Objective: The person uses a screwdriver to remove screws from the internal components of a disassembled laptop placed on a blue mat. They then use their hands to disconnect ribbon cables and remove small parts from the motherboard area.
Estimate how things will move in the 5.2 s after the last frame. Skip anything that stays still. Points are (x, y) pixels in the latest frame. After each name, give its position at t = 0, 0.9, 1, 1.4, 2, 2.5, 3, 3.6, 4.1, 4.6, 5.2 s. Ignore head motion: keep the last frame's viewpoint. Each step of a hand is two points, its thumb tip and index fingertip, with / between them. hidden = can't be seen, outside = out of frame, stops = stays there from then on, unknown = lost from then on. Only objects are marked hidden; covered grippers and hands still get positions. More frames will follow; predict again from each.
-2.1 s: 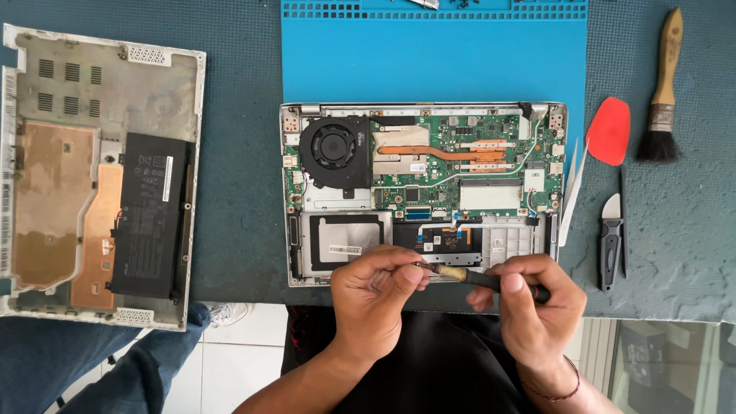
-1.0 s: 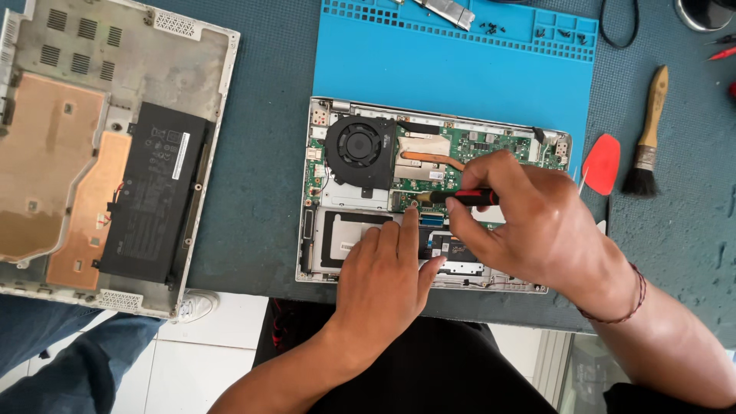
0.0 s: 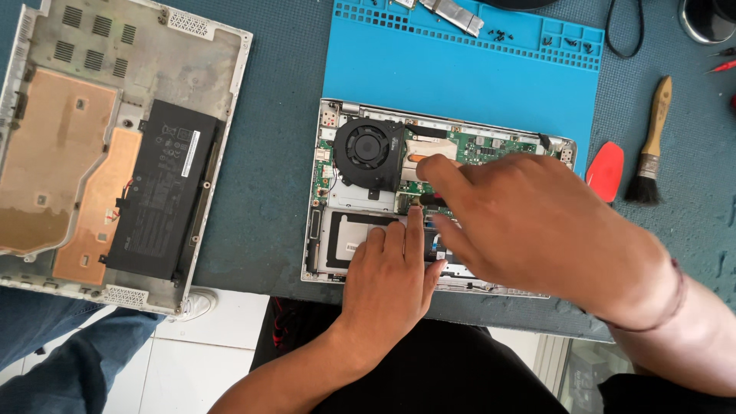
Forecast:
black and red precision screwdriver: (435, 200) (425, 202) (425, 200) (427, 201) (428, 200) (429, 200) (427, 201) (425, 203) (422, 205) (432, 201) (471, 189)
right hand: (441, 218)/(441, 175) (455, 211)/(458, 203) (426, 203)/(465, 191) (425, 212)/(473, 194) (423, 211)/(467, 195) (436, 214)/(442, 177) (420, 206)/(463, 181) (426, 219)/(465, 193) (458, 212)/(453, 211) (436, 213)/(465, 201) (462, 195)/(461, 179)

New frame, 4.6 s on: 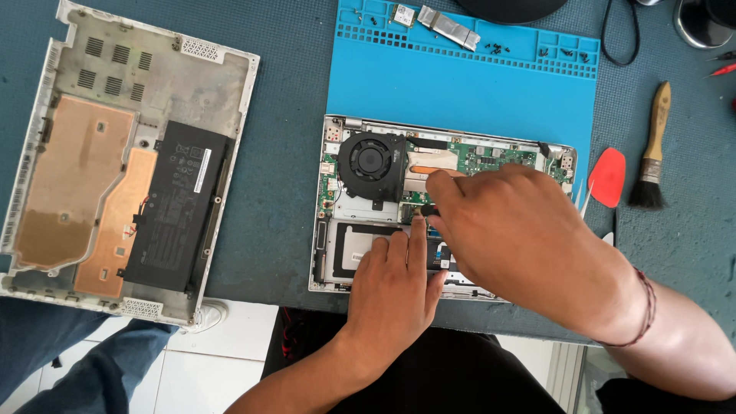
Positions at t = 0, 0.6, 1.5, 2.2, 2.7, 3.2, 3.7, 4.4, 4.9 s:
black and red precision screwdriver: (431, 210) (467, 198) (445, 96) (429, 96) stops
left hand: (445, 272)/(419, 219) (449, 274)/(420, 215) (417, 247)/(397, 209) (332, 211)/(320, 183) (338, 218)/(322, 191) (337, 217)/(323, 189) (334, 217)/(307, 182) (335, 220)/(300, 182) (343, 218)/(326, 191)
right hand: (437, 222)/(464, 210) (460, 204)/(459, 188) (454, 108)/(445, 90) (325, 185)/(326, 179) (323, 188)/(322, 180) (318, 190)/(327, 185) (319, 165)/(313, 178) (320, 162)/(319, 175) (320, 182)/(325, 177)

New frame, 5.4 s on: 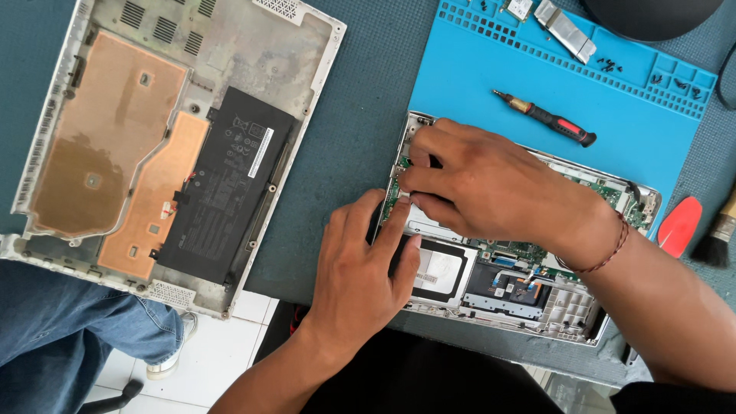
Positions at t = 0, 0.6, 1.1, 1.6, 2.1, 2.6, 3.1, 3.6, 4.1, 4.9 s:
left hand: (415, 238)/(407, 202) (415, 239)/(405, 204) (414, 236)/(397, 204) (407, 205)/(388, 182) (403, 204)/(390, 184) (401, 204)/(387, 181) (403, 204)/(387, 182) (403, 204)/(389, 186) (400, 205)/(383, 177) (401, 208)/(385, 179)
right hand: (412, 196)/(413, 191) (404, 192)/(423, 198) (404, 188)/(417, 195) (413, 191)/(414, 199) (425, 180)/(423, 195) (412, 181)/(415, 191) (407, 187)/(423, 197) (423, 180)/(428, 194) (437, 182)/(434, 200) (436, 173)/(420, 161)

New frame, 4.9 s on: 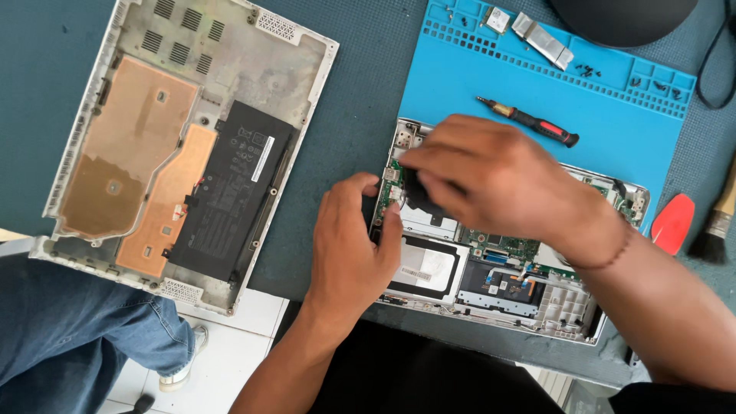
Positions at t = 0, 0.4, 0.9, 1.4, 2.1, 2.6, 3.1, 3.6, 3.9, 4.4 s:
left hand: (391, 207)/(376, 180) (365, 217)/(370, 202) (391, 239)/(381, 215) (387, 234)/(379, 213) (388, 227)/(379, 216) (384, 224)/(378, 217) (382, 217)/(377, 216) (379, 215)/(375, 217) (378, 215)/(376, 219) (381, 216)/(381, 215)
right hand: (418, 170)/(403, 160) (528, 265)/(528, 243) (419, 225)/(415, 222) (388, 211)/(393, 215) (387, 211)/(386, 210) (389, 211)/(390, 211) (386, 201)/(389, 200) (383, 191)/(393, 205) (386, 193)/(400, 213) (391, 201)/(395, 213)

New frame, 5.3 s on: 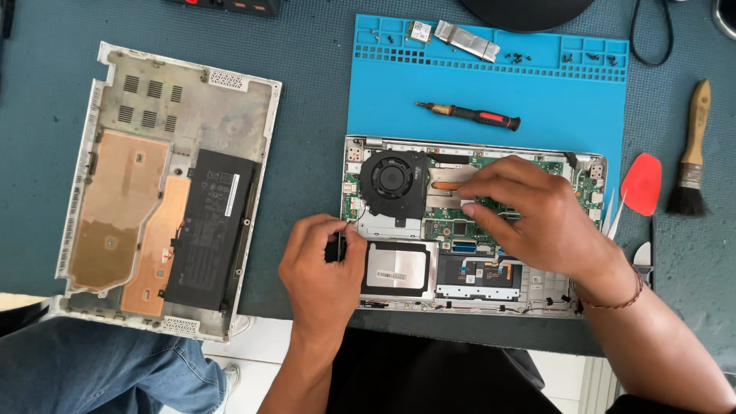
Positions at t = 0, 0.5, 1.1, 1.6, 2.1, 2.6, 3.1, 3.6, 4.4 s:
small Wi-Fi card with white label: (420, 31) (420, 31) (420, 31) (420, 34) (424, 17) (483, 229) (491, 267) (585, 283) (600, 225)
left hand: (345, 226)/(345, 225) (348, 227)/(346, 223) (351, 225)/(343, 224) (363, 229)/(350, 234) (409, 253)/(398, 254) (464, 266)/(449, 214) (491, 282)/(482, 250) (575, 296)/(559, 252) (582, 219)/(588, 210)
right hand: (463, 209)/(457, 193) (492, 145)/(492, 127) (482, 128)/(488, 97) (418, 48)/(423, 21) (423, 28)/(429, 11) (482, 246)/(482, 218) (499, 280)/(501, 255) (588, 293)/(605, 283) (598, 232)/(615, 231)

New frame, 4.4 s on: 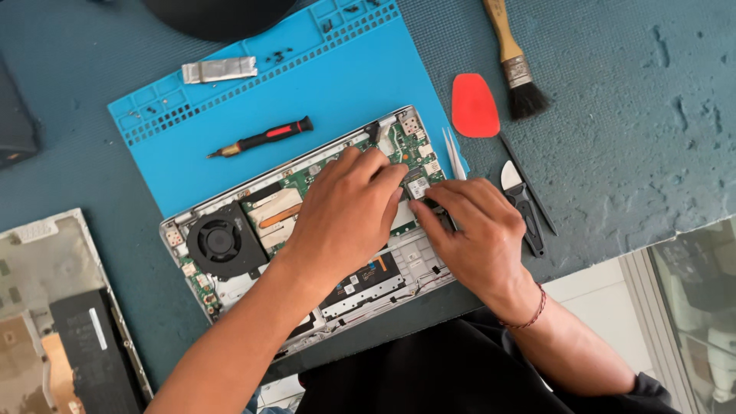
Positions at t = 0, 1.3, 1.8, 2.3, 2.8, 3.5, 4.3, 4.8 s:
left hand: (396, 190)/(401, 177) (401, 188)/(406, 172) (400, 191)/(405, 174) (408, 204)/(405, 173) (404, 202)/(404, 174) (364, 219)/(368, 188) (152, 242)/(163, 232) (162, 239)/(162, 230)
right hand: (413, 197)/(425, 190) (411, 191)/(422, 187) (410, 189)/(419, 186) (434, 188)/(436, 183) (421, 211)/(425, 208) (375, 201)/(378, 189) (164, 108)/(157, 102) (168, 130)/(173, 132)

